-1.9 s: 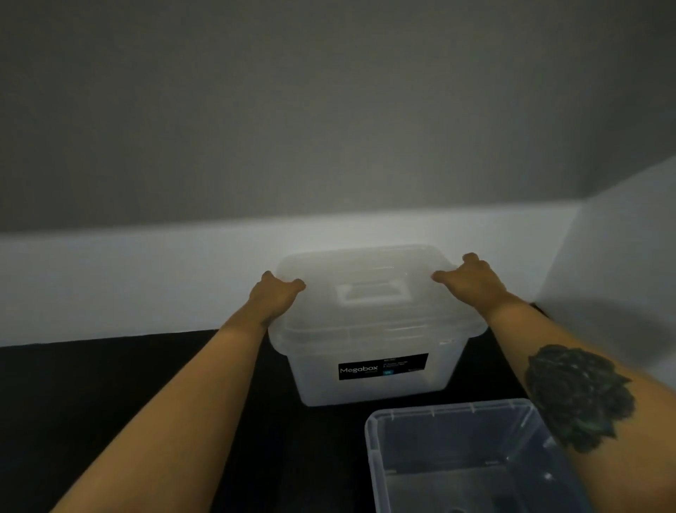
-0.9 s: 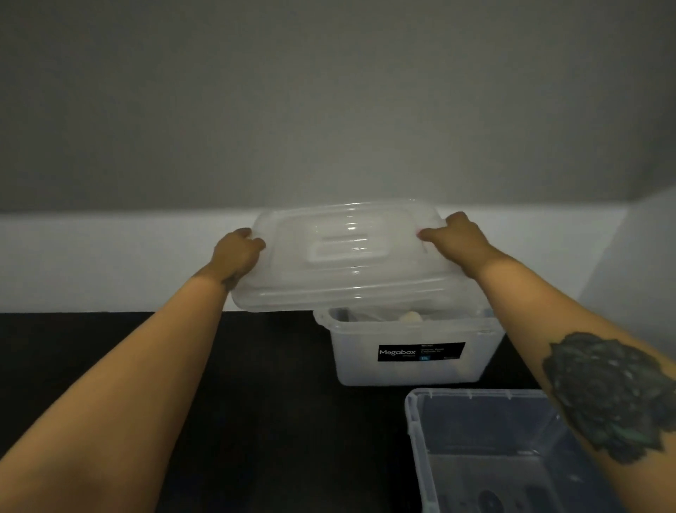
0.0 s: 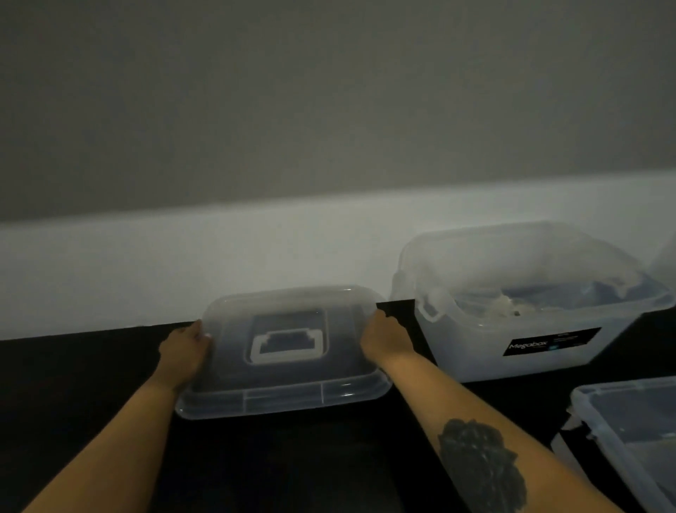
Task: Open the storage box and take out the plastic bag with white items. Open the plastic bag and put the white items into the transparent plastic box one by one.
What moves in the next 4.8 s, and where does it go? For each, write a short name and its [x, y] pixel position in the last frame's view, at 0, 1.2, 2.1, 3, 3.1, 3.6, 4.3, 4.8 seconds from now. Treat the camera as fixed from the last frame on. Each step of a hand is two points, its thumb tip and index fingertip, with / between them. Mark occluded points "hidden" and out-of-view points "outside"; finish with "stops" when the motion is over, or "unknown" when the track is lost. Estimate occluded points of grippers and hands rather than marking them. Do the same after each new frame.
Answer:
clear plastic lid with handle: [287, 347] [309, 355] stops
clear plastic bag of tea bags: [518, 305] [518, 305] [520, 306] [556, 248] [571, 230] [507, 370] outside outside
left hand: [207, 331]/[203, 336] [328, 246]/[322, 234] [481, 314]/[452, 275] [463, 215]/[471, 219] [467, 189]/[471, 194] [364, 310]/[365, 299] outside/[322, 487] outside
right hand: [371, 326]/[375, 318] [351, 262]/[350, 271] [581, 307]/[565, 279] [643, 203]/[630, 207] [671, 172]/[652, 173] [637, 280]/[615, 277] outside/[464, 499] outside/[410, 507]

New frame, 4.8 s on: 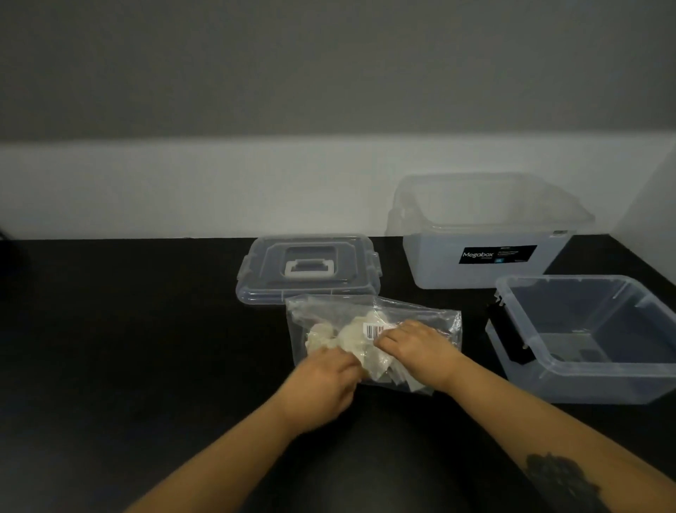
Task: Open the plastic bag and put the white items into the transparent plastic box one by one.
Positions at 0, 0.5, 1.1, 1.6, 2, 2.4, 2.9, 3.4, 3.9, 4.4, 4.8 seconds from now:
clear plastic bag of tea bags: [364, 343] [364, 341] [361, 339] [359, 348] [371, 344] [376, 338] [372, 337] [364, 335] [372, 303] [376, 314] [385, 314]
left hand: [358, 387]/[370, 372] [371, 404]/[383, 371] [365, 401]/[382, 371] [370, 384]/[382, 371] [342, 362]/[354, 316] [324, 348]/[334, 328] [315, 305]/[330, 292] [320, 309]/[324, 301] [315, 321]/[320, 317] [336, 318]/[333, 315] [323, 289]/[349, 258]
right hand: [393, 348]/[367, 332] [379, 369]/[360, 350] [362, 362]/[356, 355] [353, 325]/[350, 328] [366, 273]/[369, 264] [387, 249]/[384, 246] [397, 238]/[391, 233] [411, 333]/[392, 294] [428, 305]/[431, 313] [426, 349]/[405, 276] [381, 312]/[350, 294]

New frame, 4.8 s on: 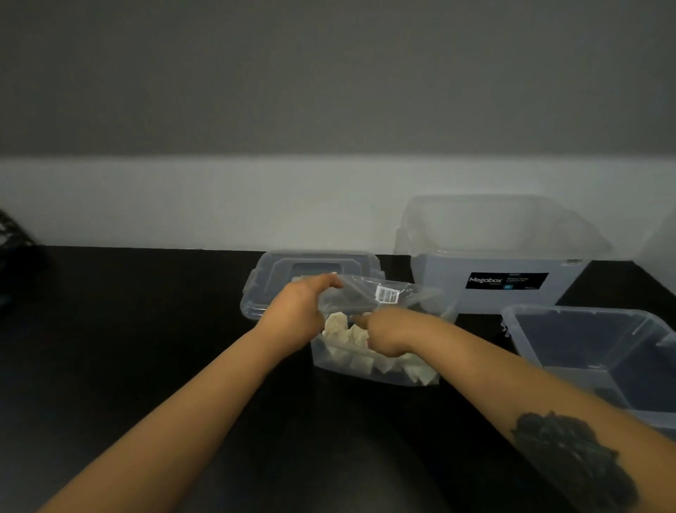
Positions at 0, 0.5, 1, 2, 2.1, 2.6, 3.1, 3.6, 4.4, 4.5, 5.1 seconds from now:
clear plastic bag of tea bags: [380, 338] [378, 319] [374, 327] stops
white tea bag: hidden hidden hidden [363, 321] [365, 313] [398, 285] [570, 253] [531, 360] [514, 352] [518, 352] [504, 351]
white tea bag: hidden hidden hidden [348, 316] [352, 304] [373, 274] [494, 236] [551, 276] [554, 300] stops
left hand: [317, 312]/[344, 280] [318, 302]/[344, 276] [314, 298]/[334, 278] [350, 304]/[342, 299] [349, 292]/[343, 288] [370, 265]/[369, 253] [481, 222]/[484, 221] [542, 261]/[539, 260] [547, 287]/[543, 280] stops
right hand: [376, 336]/[347, 316] [341, 312]/[342, 315] [332, 318]/[338, 319] [361, 308]/[371, 307] [364, 304]/[373, 302] [399, 273]/[402, 269] [561, 237]/[567, 237] [528, 350]/[522, 348] [523, 356]/[517, 345] [530, 362]/[526, 349] [521, 367]/[518, 374]

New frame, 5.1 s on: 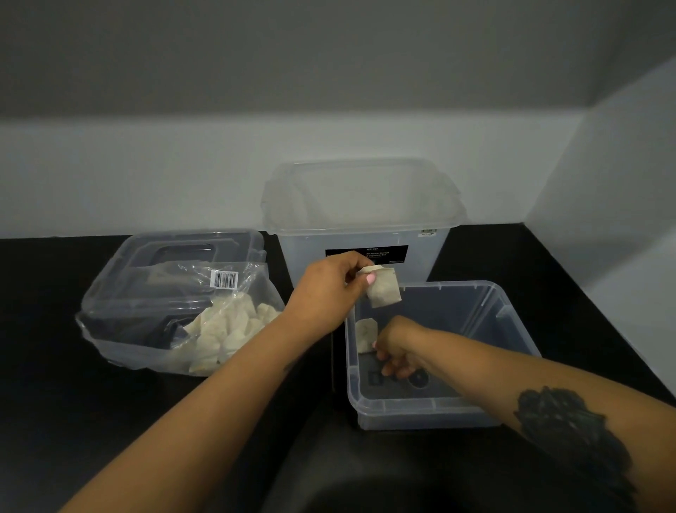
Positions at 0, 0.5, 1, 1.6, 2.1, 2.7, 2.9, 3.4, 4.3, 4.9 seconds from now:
clear plastic bag of tea bags: [201, 324] [201, 324] [201, 324] [201, 324] [201, 324] [201, 324] [201, 324] [201, 324] [201, 324] [216, 330]
white tea bag: hidden [402, 308] [393, 339] [392, 334] stops
white tea bag: [382, 286] [394, 286] [386, 296] [383, 296] [396, 297] [402, 303] [420, 316] [416, 335] stops
left hand: [375, 270]/[376, 264] [402, 286]/[397, 279] [389, 285]/[387, 279] [387, 287]/[385, 280] [401, 287]/[397, 280] [407, 292]/[403, 288] [426, 304]/[420, 300] [408, 313]/[413, 301] [407, 295]/[415, 283] [194, 263]/[213, 260]
right hand: [379, 352]/[380, 358] [405, 303]/[408, 300] [402, 341]/[403, 342] [402, 342]/[407, 341] [402, 339]/[408, 352] [409, 338]/[404, 316] [414, 324]/[416, 319] [424, 343]/[426, 343] [428, 348]/[441, 359] [239, 262]/[242, 269]

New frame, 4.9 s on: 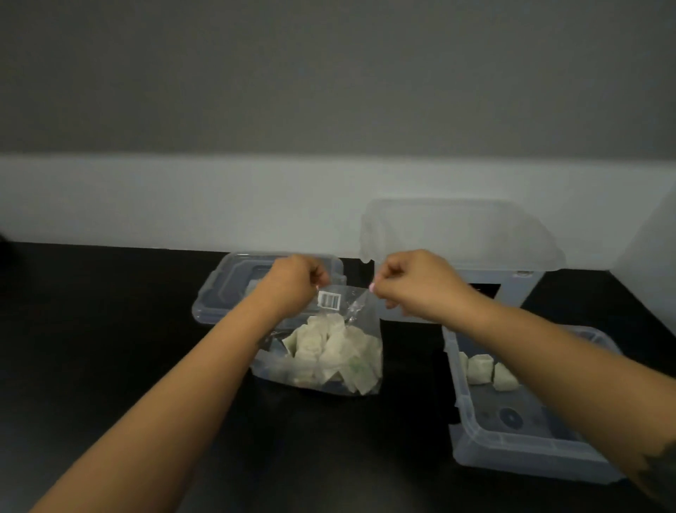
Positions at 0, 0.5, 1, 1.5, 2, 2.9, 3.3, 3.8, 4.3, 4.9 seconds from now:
clear plastic bag of tea bags: [321, 344] [307, 341] [306, 342] [298, 347] [308, 336] stops
white tea bag: [506, 378] [506, 378] [506, 378] [506, 378] [506, 378] [506, 378] [506, 378] [506, 378] [506, 378] [521, 421]
white tea bag: hidden hidden hidden [275, 338] [288, 306] [547, 339] [546, 377] [540, 376] [537, 370] [549, 362]
small bunch of white tea bags: hidden hidden hidden [305, 309] [302, 284] [460, 269] [508, 311] [508, 336] [511, 337] [503, 332]
left hand: [311, 282]/[325, 282] [288, 348]/[304, 330] [294, 341]/[296, 329] [299, 317]/[306, 306] [300, 283]/[302, 283] [459, 255]/[446, 261] [509, 300]/[497, 305] [509, 321]/[498, 320] [513, 322]/[502, 320] [503, 318]/[495, 322]
right hand: [366, 286]/[370, 292] [326, 336]/[323, 338] [313, 344]/[321, 336] [291, 337]/[315, 324] [312, 323]/[320, 305] [540, 333]/[533, 329] [547, 369]/[541, 367] [542, 372]/[542, 367] [535, 381]/[533, 370] [494, 409]/[494, 401]

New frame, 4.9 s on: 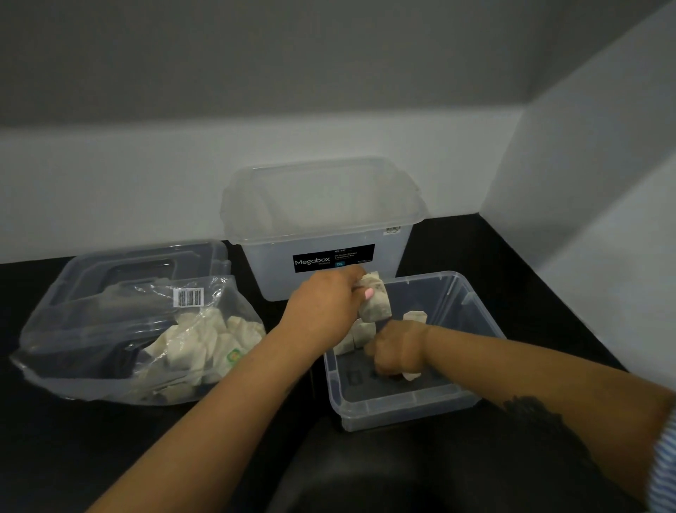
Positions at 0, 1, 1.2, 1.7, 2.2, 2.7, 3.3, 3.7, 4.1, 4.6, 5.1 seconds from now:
white tea bag: [410, 373] [387, 332] [385, 331] [385, 331] [385, 331] hidden hidden hidden hidden [387, 331] hidden
small bunch of white tea bags: [373, 297] [371, 299] [370, 299] [370, 297] [400, 316] [401, 317] [391, 320] [389, 320] [389, 319] [389, 302] [387, 320]
left hand: [372, 283]/[365, 288] [370, 287]/[362, 296] [368, 286]/[361, 295] [367, 284]/[360, 288] [395, 310]/[391, 300] [404, 314]/[395, 313] [385, 316]/[378, 303] [381, 316]/[374, 300] [381, 313]/[376, 296] [383, 302]/[378, 290] [382, 310]/[380, 305]
right hand: [384, 370]/[386, 360] [399, 334]/[399, 334] [394, 334]/[398, 339] [406, 340]/[402, 336] [400, 317]/[394, 281] [408, 325]/[396, 294] [429, 324]/[418, 317] [425, 324]/[417, 317] [423, 318]/[409, 301] [406, 343]/[388, 332] [420, 316]/[400, 308]

